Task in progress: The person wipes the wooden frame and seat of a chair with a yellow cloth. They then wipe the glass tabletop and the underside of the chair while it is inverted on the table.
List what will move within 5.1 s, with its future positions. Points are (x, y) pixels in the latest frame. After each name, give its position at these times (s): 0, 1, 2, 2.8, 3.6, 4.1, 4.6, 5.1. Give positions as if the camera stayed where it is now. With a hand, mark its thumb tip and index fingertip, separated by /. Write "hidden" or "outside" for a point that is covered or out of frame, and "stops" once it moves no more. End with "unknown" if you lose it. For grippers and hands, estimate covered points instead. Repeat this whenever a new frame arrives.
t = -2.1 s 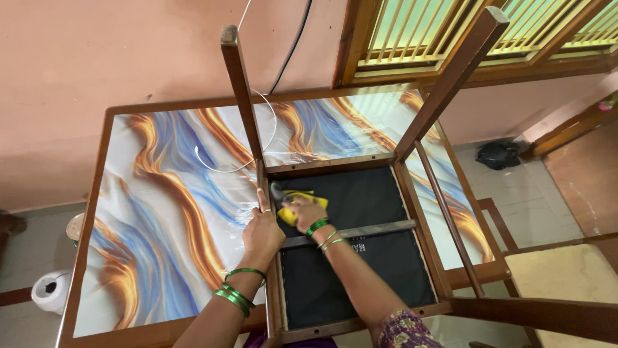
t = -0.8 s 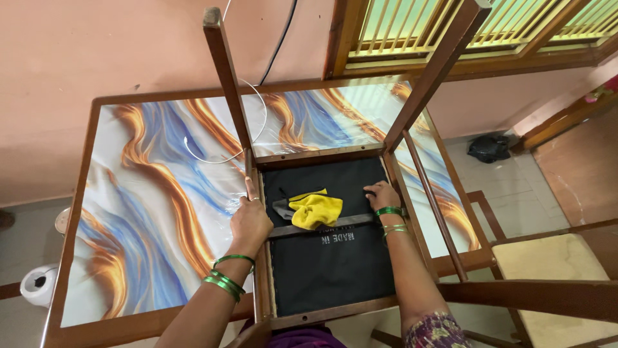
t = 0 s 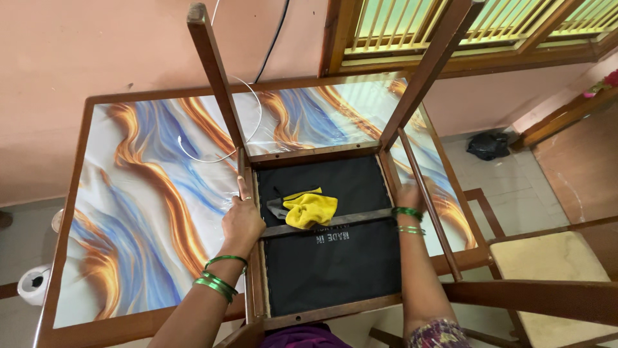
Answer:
yellow and grey cloth: (307, 209) (307, 209) (317, 171) (358, 164) (354, 221) (291, 232) (365, 221) (322, 220)
right hand: (408, 183)/(409, 179) (420, 174)/(423, 175) (313, 190)/(315, 177) (362, 181)/(370, 175) (365, 233)/(357, 208) (292, 239)/(292, 223) (363, 233)/(377, 207) (323, 225)/(326, 209)

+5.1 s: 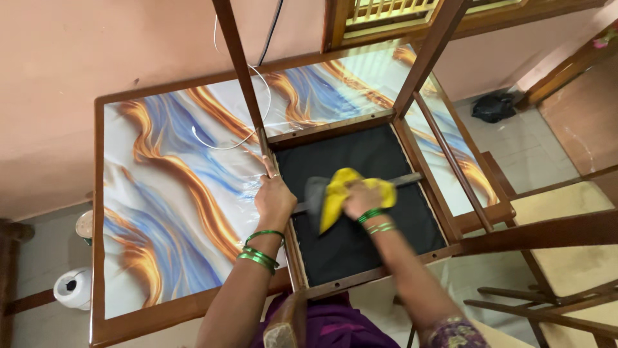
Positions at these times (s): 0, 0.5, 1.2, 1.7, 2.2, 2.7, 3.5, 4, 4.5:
yellow and grey cloth: (346, 196) (315, 184) (289, 178) (376, 144) (330, 157) (313, 169) (342, 165) (315, 177) (396, 149)
right hand: (347, 201)/(348, 186) (304, 198)/(299, 194) (305, 189)/(295, 183) (363, 146)/(371, 139) (341, 151)/(340, 146) (329, 165)/(328, 156) (354, 163)/(353, 153) (316, 200)/(310, 192) (386, 158)/(387, 151)

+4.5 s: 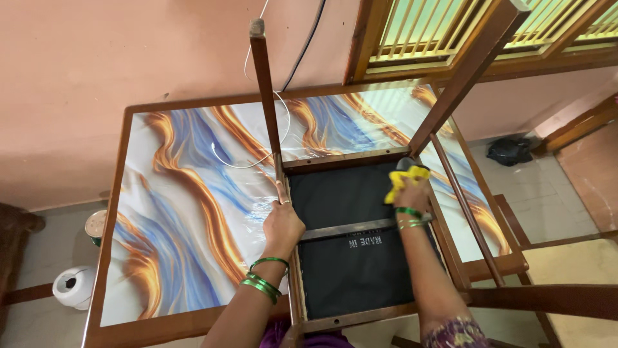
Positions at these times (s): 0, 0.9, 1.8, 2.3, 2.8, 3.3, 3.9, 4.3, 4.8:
yellow and grey cloth: (406, 180) (307, 195) (398, 184) (329, 224) (401, 210) (332, 250) (365, 245) (378, 275) (340, 282)
right hand: (396, 188)/(397, 181) (297, 219)/(289, 204) (389, 193)/(395, 187) (340, 250)/(331, 249) (402, 234)/(392, 231) (331, 269)/(319, 266) (343, 258)/(354, 238) (378, 287)/(364, 278) (335, 299)/(328, 278)

